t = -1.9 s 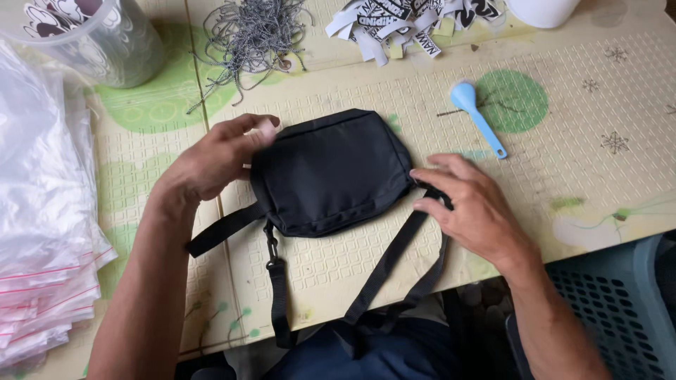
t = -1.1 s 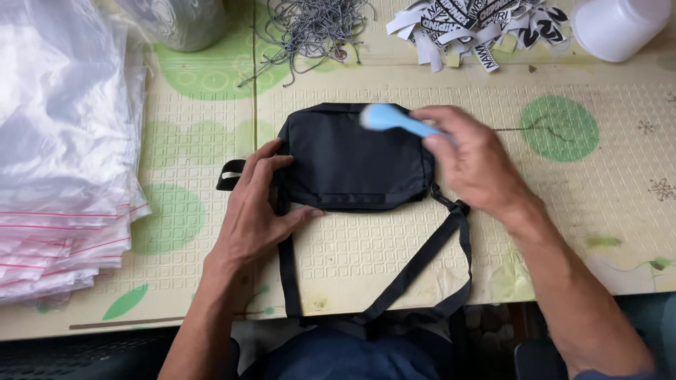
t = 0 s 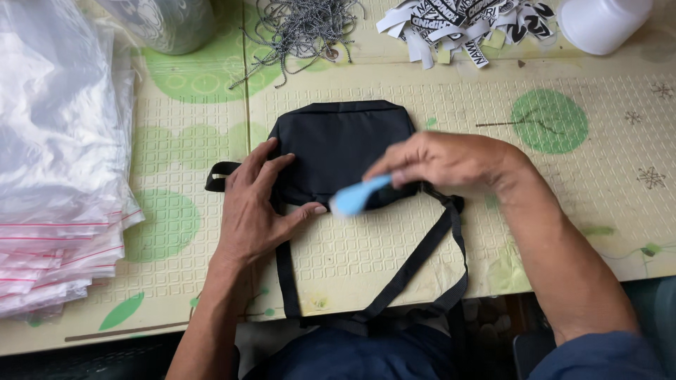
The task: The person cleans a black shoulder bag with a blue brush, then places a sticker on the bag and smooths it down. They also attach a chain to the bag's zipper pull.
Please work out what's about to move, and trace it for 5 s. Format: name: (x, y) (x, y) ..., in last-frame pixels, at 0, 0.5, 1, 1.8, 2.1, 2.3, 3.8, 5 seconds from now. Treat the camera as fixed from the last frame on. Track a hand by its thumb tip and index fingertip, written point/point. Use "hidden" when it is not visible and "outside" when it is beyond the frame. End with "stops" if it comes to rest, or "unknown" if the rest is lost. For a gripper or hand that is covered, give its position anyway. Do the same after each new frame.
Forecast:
small blue brush: (370, 189) (406, 152) (433, 140) (428, 181) (474, 197) (394, 213) (412, 215) (291, 167)
left hand: (323, 209)/(291, 156) (324, 210)/(290, 156) (323, 210)/(293, 157) (315, 214)/(286, 157) (310, 198)/(300, 193) (307, 180)/(287, 187) (301, 156)/(286, 163) (322, 200)/(253, 158)
right hand: (393, 180)/(367, 185) (432, 160)/(405, 155) (470, 151)/(440, 141) (467, 207)/(434, 173) (496, 227)/(488, 190) (418, 239)/(402, 207) (434, 249)/(420, 213) (323, 173)/(300, 159)

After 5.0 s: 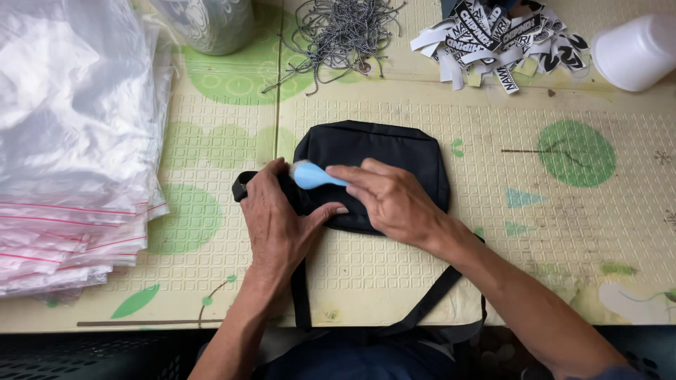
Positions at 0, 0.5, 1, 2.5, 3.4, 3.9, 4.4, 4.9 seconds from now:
black shoulder bag: (364, 164) (359, 176) (364, 177) (365, 178) (370, 175) (373, 172) (370, 172) (360, 174)
small blue brush: (323, 177) (380, 124) (380, 121) (357, 142) (462, 179) (430, 184) (309, 274) (350, 146)
left hand: (345, 211)/(282, 164) (326, 138)/(311, 129) (324, 173)/(330, 152) (320, 152)/(317, 142) (341, 156)/(319, 139) (310, 119)/(322, 139) (285, 93)/(318, 142) (298, 168)/(292, 152)
right hand: (350, 185)/(329, 169) (394, 140)/(388, 116) (391, 138)/(383, 114) (375, 146)/(360, 135) (490, 191)/(467, 180) (447, 197)/(429, 181) (325, 265)/(312, 269) (361, 152)/(351, 138)

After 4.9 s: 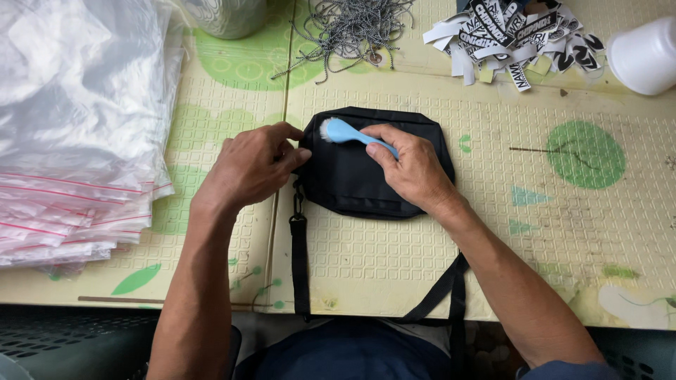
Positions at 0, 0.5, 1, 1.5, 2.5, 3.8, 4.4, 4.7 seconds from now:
black shoulder bag: (368, 164) (370, 163) (373, 150) (361, 153) (377, 152) (393, 153) (398, 146) (397, 146)
small blue brush: (358, 136) (372, 124) (325, 168) (328, 155) (331, 161) (362, 282) (366, 185) (303, 233)
left hand: (305, 154)/(300, 138) (329, 148)/(342, 142) (332, 149)/(332, 142) (332, 142)/(334, 140) (337, 152)/(335, 140) (353, 172)/(335, 174) (336, 142)/(320, 155) (327, 135)/(323, 149)
right hand: (369, 142)/(360, 128) (388, 135)/(377, 126) (340, 178)/(325, 167) (343, 158)/(329, 150) (348, 176)/(339, 153) (389, 297)/(362, 272) (382, 204)/(370, 177) (323, 231)/(298, 217)

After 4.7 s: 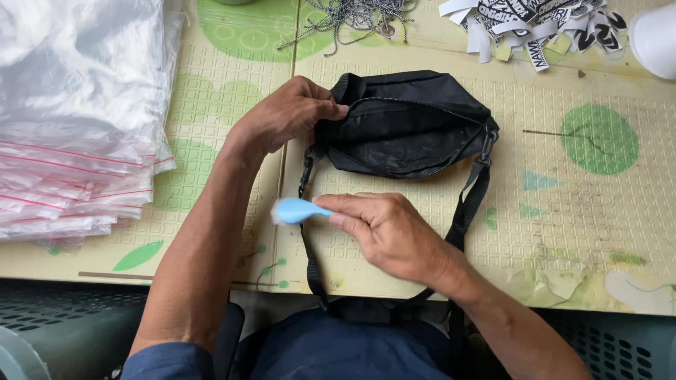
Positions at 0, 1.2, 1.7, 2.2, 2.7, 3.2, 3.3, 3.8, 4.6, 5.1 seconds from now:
black shoulder bag: (407, 123) (396, 132) (395, 125) (400, 123) (401, 123) (413, 111) (407, 112) (387, 92) (386, 104) (386, 104)
small blue brush: (311, 210) (401, 125) (411, 134) (409, 138) (405, 145) (359, 150) (380, 136) (414, 138) (420, 149) (413, 147)
left hand: (335, 110)/(330, 125) (351, 122)/(342, 134) (344, 182)/(277, 145) (335, 158)/(328, 160) (343, 166)/(346, 171) (364, 166)/(335, 165) (360, 168)/(331, 173) (374, 127)/(372, 108) (386, 157)/(371, 138) (383, 162)/(370, 135)
right hand: (332, 208)/(306, 194) (416, 143)/(406, 115) (426, 149)/(419, 135) (423, 156)/(416, 146) (423, 160)/(413, 150) (387, 175)/(369, 130) (402, 157)/(392, 122) (416, 151)/(403, 128) (446, 164)/(419, 139) (435, 164)/(415, 139)

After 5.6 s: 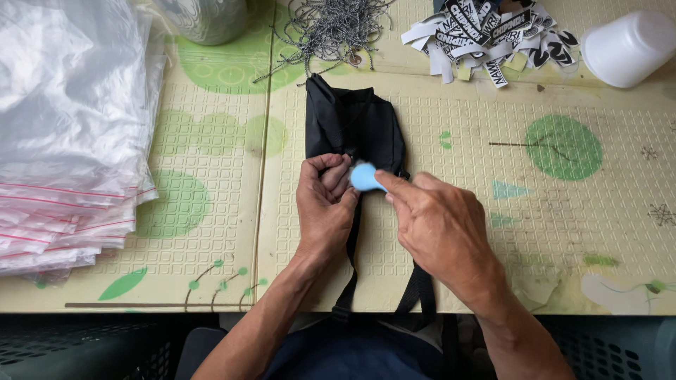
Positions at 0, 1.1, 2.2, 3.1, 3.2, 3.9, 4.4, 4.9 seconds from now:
black shoulder bag: (355, 127) (353, 131) (351, 133) (354, 136) (354, 134) (359, 140) stops
small blue brush: (373, 180) (373, 161) (383, 147) (358, 184) (365, 181) (363, 187) (371, 220) (370, 177)
left hand: (355, 190)/(338, 159) (355, 189)/(344, 161) (351, 185)/(356, 156) (346, 187)/(355, 161) (347, 183)/(352, 154) (361, 187)/(349, 162) (344, 187)/(350, 164) (312, 168)/(349, 188)
right hand: (393, 190)/(375, 174) (393, 180)/(375, 156) (403, 170)/(393, 143) (374, 204)/(366, 178) (382, 203)/(376, 177) (380, 210)/(373, 181) (388, 240)/(375, 213) (384, 206)/(382, 174)

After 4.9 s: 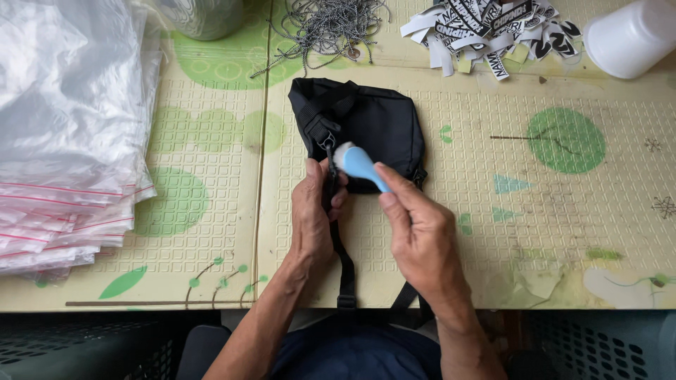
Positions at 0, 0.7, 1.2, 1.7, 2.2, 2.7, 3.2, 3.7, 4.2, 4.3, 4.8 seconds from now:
black shoulder bag: (359, 132) (357, 144) (353, 142) (355, 142) (353, 143) (350, 145) (350, 143) (353, 140) (352, 142) (350, 143) (363, 146)
small blue brush: (368, 171) (454, 174) (451, 174) (462, 144) (455, 182) (423, 210) (470, 190) (488, 211) (482, 217) (493, 190) (479, 174)
left hand: (309, 162)/(347, 182) (257, 183)/(257, 206) (412, 204)/(415, 165) (402, 181)/(442, 175) (400, 190)/(438, 157) (401, 194)/(443, 167) (399, 183)/(438, 162) (426, 186)/(438, 164) (420, 180)/(435, 167) (422, 184)/(435, 167) (443, 178)/(426, 205)
right hand: (383, 200)/(380, 167) (465, 198)/(466, 171) (420, 207)/(463, 193) (458, 169)/(477, 162) (469, 198)/(459, 176) (432, 240)/(417, 215) (480, 210)/(465, 191) (511, 221)/(483, 215) (501, 222)/(481, 215) (504, 204)/(493, 202) (442, 204)/(461, 205)

